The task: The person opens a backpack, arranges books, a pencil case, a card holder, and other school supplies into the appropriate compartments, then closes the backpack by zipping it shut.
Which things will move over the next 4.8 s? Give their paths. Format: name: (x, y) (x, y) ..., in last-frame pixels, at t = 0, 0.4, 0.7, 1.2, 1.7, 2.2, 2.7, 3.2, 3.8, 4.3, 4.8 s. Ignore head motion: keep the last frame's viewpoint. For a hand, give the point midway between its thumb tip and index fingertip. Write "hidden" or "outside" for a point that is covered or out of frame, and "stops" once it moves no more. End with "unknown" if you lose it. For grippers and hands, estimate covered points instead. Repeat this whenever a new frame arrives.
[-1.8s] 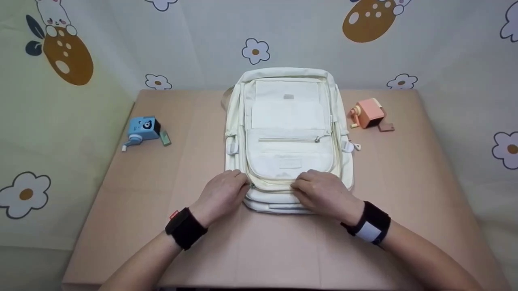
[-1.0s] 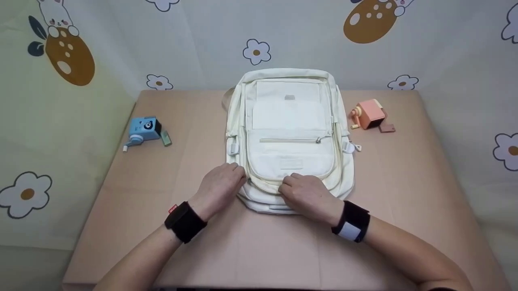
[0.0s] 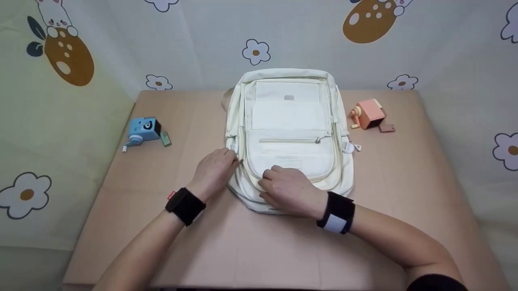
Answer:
left hand: (233, 165) (233, 164) (233, 154) (233, 128) (232, 132) (234, 130) (246, 144) (264, 127) (262, 105) (257, 99) (257, 97)
right hand: (262, 193) (263, 192) (263, 192) (265, 193) (276, 195) (303, 189) (311, 156) (317, 114) (325, 83) (375, 98) (371, 113)

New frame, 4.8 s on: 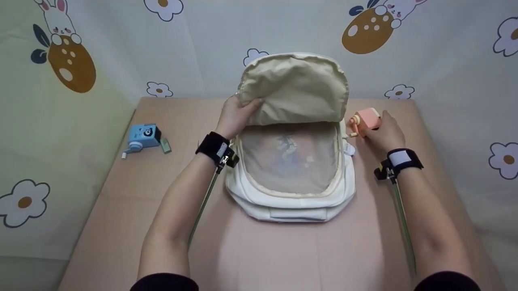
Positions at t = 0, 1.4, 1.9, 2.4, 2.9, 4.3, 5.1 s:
pink crank pencil sharpener: (367, 120) (395, 102) (333, 119) (287, 142) (300, 139) (305, 137) (305, 137)
right hand: (370, 122) (392, 104) (337, 122) (286, 141) (300, 139) (323, 129) (321, 109)

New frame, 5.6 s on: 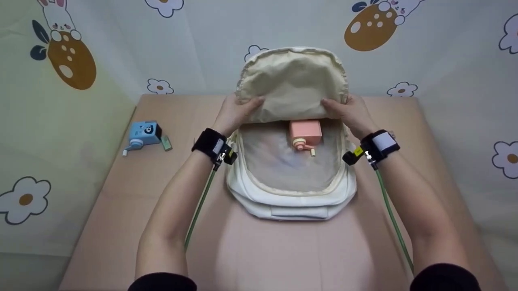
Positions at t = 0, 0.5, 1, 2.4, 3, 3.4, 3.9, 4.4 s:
blue crank pencil sharpener: (145, 133) (145, 133) (149, 127) (215, 133) (274, 141) (278, 141) (279, 137) (280, 136)
left hand: (258, 103) (211, 106) (148, 120) (212, 134) (271, 143) (276, 143) stops

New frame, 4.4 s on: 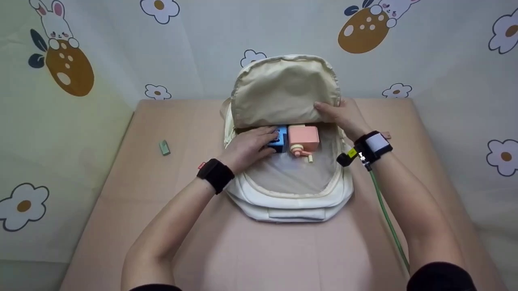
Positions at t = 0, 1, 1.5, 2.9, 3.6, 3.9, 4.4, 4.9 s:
left hand: (274, 144) (245, 118) (244, 165) (248, 194) (250, 196) (250, 198) (249, 183) (232, 137)
right hand: (314, 107) (322, 111) (313, 167) (307, 196) (305, 195) (286, 181) (257, 167) (258, 164)

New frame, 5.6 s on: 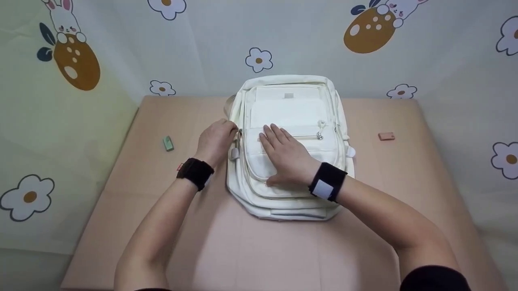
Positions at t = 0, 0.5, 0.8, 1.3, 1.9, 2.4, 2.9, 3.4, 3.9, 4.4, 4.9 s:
left hand: (234, 133) (233, 138) (233, 145) (234, 149) (234, 149) (234, 160) (235, 167) (235, 167) (235, 175) (237, 185) (237, 185)

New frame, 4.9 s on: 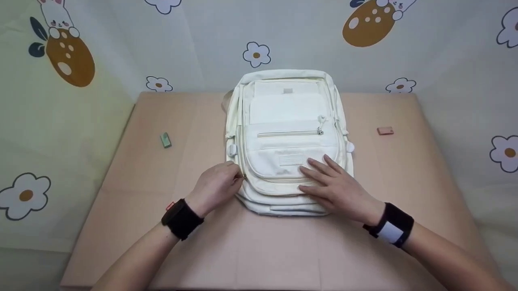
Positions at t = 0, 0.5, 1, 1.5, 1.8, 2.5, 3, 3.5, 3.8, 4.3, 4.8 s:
left hand: (236, 181) (237, 185) (252, 200) (251, 201) (252, 200) (276, 203) (277, 203) (276, 203) (274, 202) (297, 201) (296, 200)
right hand: (302, 194) (309, 194) (309, 195) (319, 188) (329, 187) (327, 189) (335, 179) (334, 165) stops

